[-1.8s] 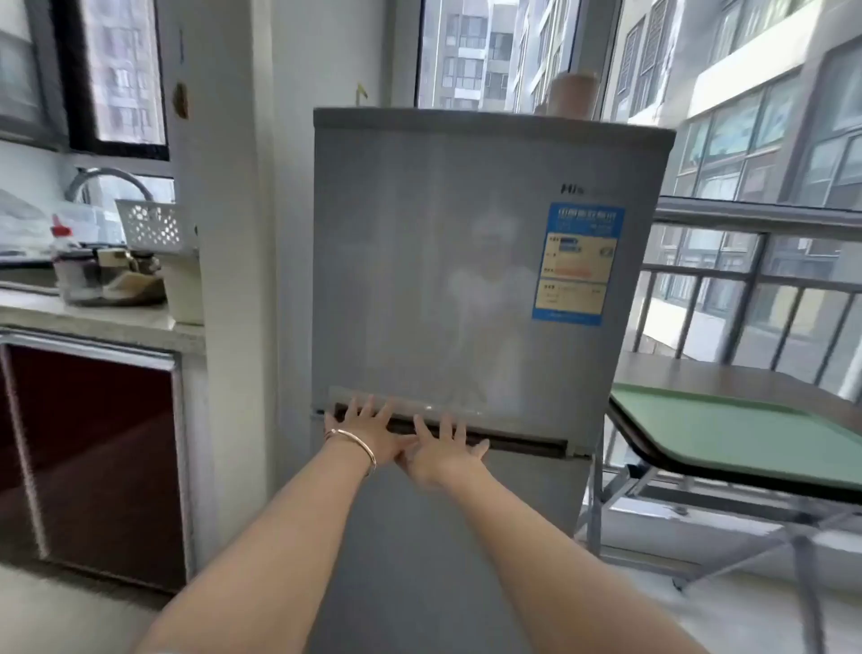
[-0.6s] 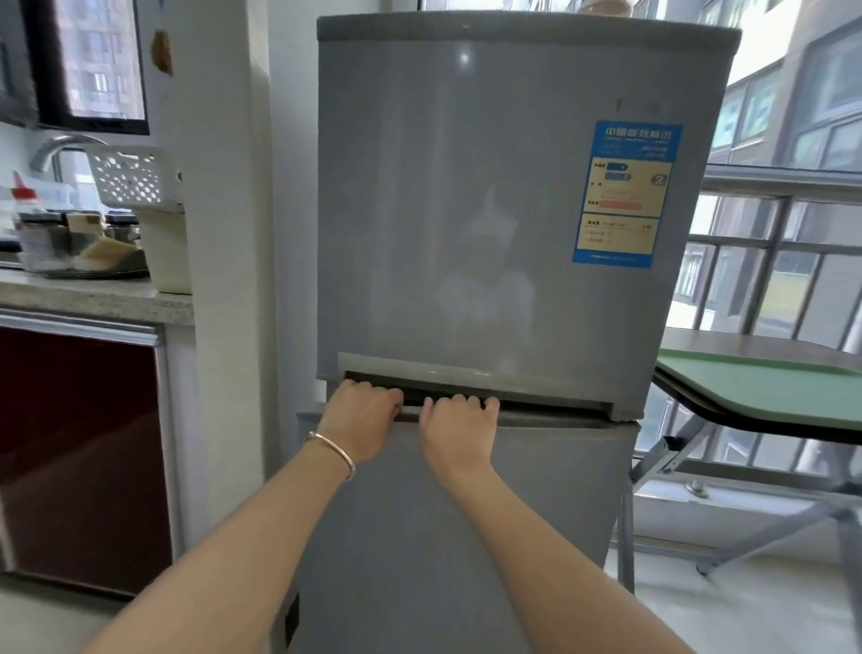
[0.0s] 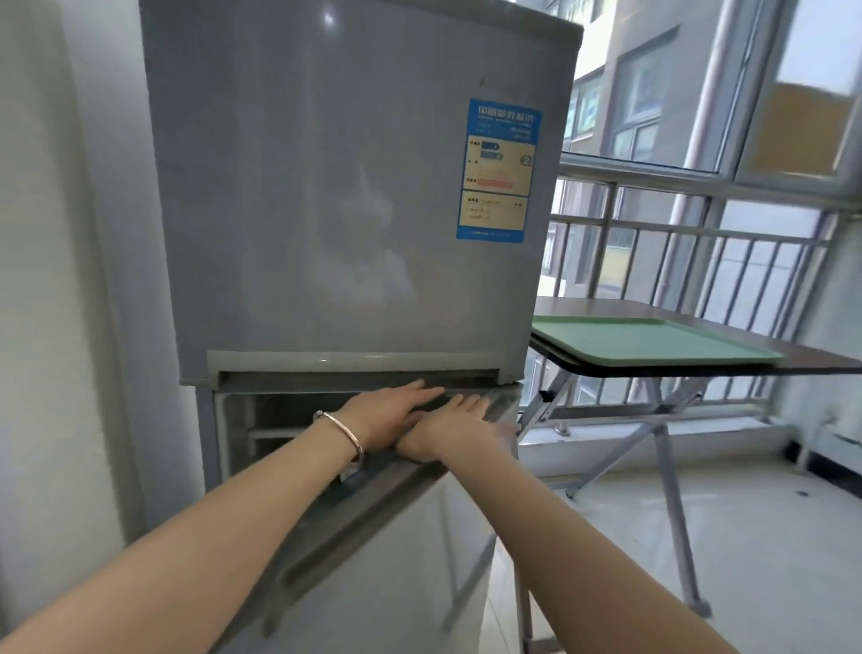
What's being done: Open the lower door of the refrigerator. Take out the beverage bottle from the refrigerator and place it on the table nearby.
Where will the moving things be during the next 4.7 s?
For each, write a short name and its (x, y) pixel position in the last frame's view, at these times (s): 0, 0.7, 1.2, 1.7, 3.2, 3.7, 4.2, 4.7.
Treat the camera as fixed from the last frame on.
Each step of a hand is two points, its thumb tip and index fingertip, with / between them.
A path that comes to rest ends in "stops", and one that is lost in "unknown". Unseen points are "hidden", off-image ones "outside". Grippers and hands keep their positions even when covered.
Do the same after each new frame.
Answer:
gray lower refrigerator door: (397, 573) (627, 652) (679, 644) (668, 615) stops
red-capped water bottle: hidden (422, 456) (422, 456) (422, 456) (420, 464) (473, 414) (628, 262) (581, 268)
left hand: (426, 413)/(445, 386) (591, 437)/(603, 419) (638, 453)/(636, 412) (482, 460)/(487, 437) (434, 493)/(421, 448) (500, 401)/(480, 376) (607, 249)/(595, 248) (590, 270)/(555, 275)
right hand: (403, 441)/(452, 386) (607, 507)/(606, 438) (629, 510)/(649, 433) (489, 450)/(484, 438) (430, 477)/(418, 444) (478, 478)/(471, 434) (595, 313)/(597, 299) (563, 305)/(563, 307)

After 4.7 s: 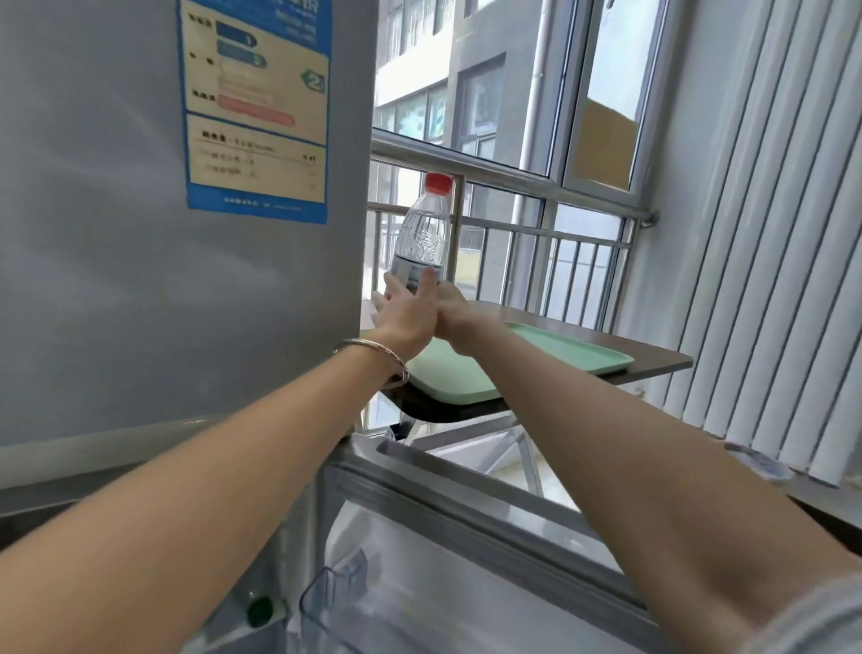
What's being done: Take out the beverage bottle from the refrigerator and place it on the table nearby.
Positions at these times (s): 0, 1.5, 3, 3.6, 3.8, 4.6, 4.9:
red-capped water bottle: (420, 263) (403, 270) stops
green-capped water bottle: hidden (146, 578) (193, 597) (436, 275) (484, 261) (444, 267) (447, 274)
left hand: (431, 265)/(390, 272) outside/(162, 576) (198, 475)/(180, 479) (390, 283)/(384, 271) (449, 304)/(459, 277) (455, 337)/(456, 315) (445, 354)/(452, 286)
right hand: (401, 312)/(403, 314) outside/(171, 601) outside/(176, 597) (403, 310)/(440, 294) (459, 289)/(491, 286) (445, 297)/(467, 300) (440, 334)/(462, 282)

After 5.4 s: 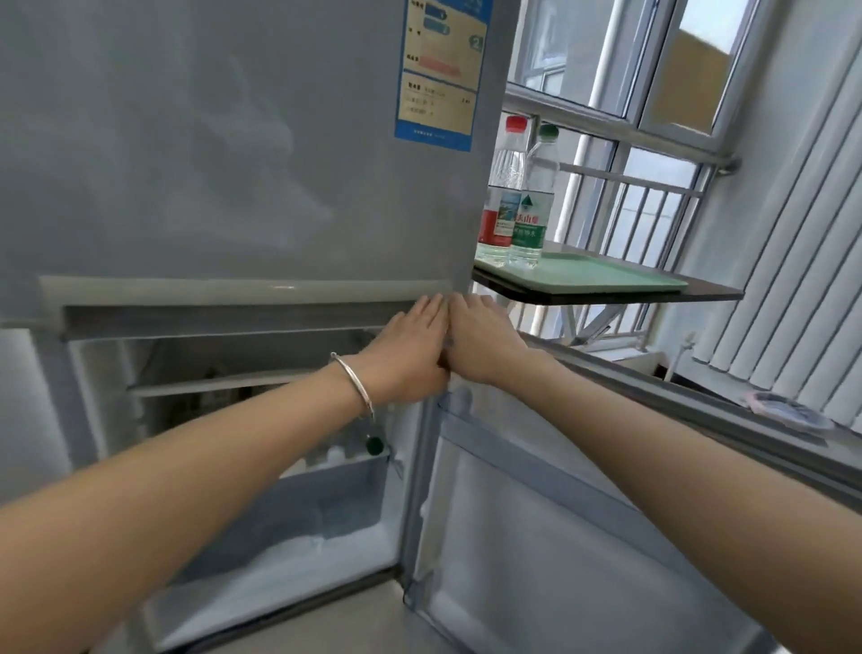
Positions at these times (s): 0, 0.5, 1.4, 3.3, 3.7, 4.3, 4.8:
small clear bottle with yellow label: (269, 403) (269, 403) (282, 410) (578, 219) (569, 216) stops
left hand: (449, 364)/(447, 293) (314, 455)/(306, 408) (285, 416)/(284, 399) unknown
right hand: (444, 343)/(452, 305) (313, 453)/(313, 427) (318, 462)/(316, 426) (559, 213)/(604, 214) (565, 207)/(593, 215) (518, 255)/(508, 248) (334, 421)/(336, 426)

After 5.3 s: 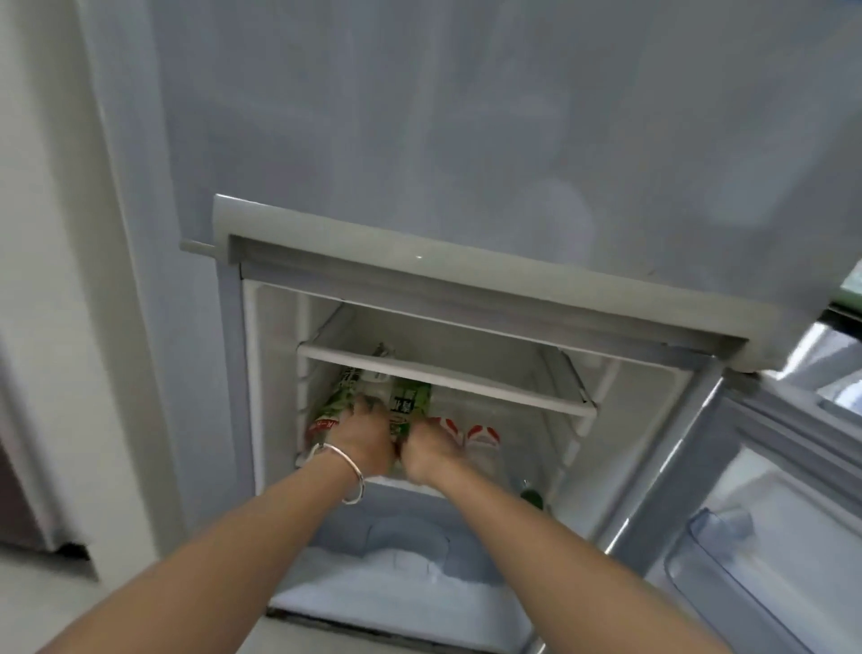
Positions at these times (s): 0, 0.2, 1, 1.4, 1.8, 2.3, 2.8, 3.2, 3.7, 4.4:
pale drink bottle with white and green label: (373, 391) (375, 399) (420, 490) (639, 472) outside outside outside outside stops
left hand: (389, 445)/(376, 413) (385, 439)/(359, 414) (459, 401)/(421, 402) outside/(758, 275) outside outside outside (773, 415)/(737, 439) (440, 476)/(438, 454) (346, 463)/(328, 457)
right hand: (406, 449)/(408, 443) (400, 438)/(405, 428) (417, 531)/(432, 462) (622, 507)/(650, 486) outside outside outside (795, 411)/(731, 413) (462, 483)/(459, 464) (392, 468)/(386, 431)

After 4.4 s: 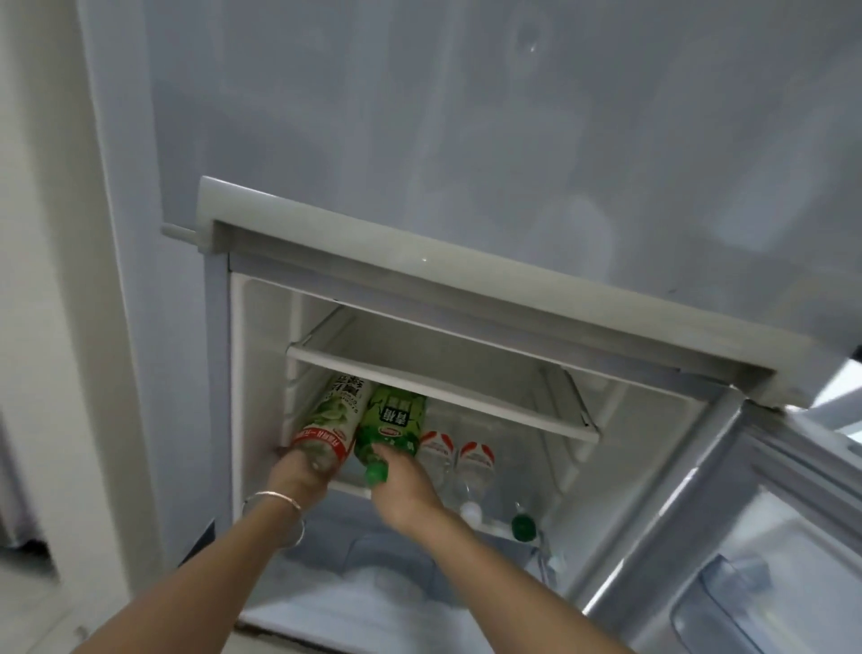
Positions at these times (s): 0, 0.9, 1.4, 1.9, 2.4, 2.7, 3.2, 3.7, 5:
large pale drink bottle with red label: (331, 421) (384, 566) outside outside outside outside stops
green plum tea bottle: (391, 422) hidden hidden hidden hidden hidden hidden (390, 425) (481, 544)
left hand: (331, 474)/(312, 466) (545, 330)/(475, 323) unknown
right hand: (379, 484)/(375, 443) (390, 633)/(374, 526) outside outside outside outside (534, 469)/(513, 477) (380, 502)/(374, 479) (525, 436)/(528, 386)

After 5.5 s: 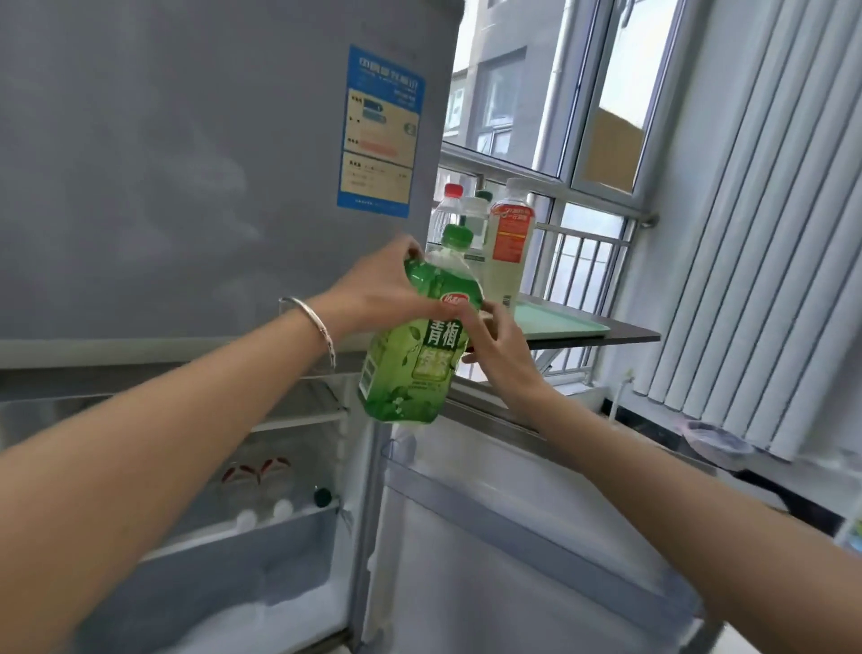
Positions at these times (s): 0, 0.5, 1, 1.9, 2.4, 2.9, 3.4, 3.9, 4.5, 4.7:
green plum tea bottle: (422, 334) (573, 248) (551, 270) stops
white-capped water bottle with red markings: (240, 488) (240, 488) (240, 488) (240, 488) (240, 488) (240, 488) (250, 479) (322, 452) (492, 257) (513, 241)
left hand: (467, 314)/(432, 263) (563, 262)/(539, 225) (579, 297)/(560, 296) (466, 356)/(466, 306) (271, 492)/(270, 454) (203, 528)/(189, 497) (199, 521)/(191, 474) (354, 432)/(328, 411) (510, 242)/(469, 208) (516, 238)/(507, 217)
right hand: (453, 308)/(465, 306) (526, 290)/(574, 267) (550, 303)/(556, 299) (447, 370)/(455, 304) (250, 525)/(263, 450) (239, 554)/(231, 510) (247, 482)/(233, 465) (342, 409)/(351, 364) (462, 293)/(507, 267) (487, 262)/(524, 245)

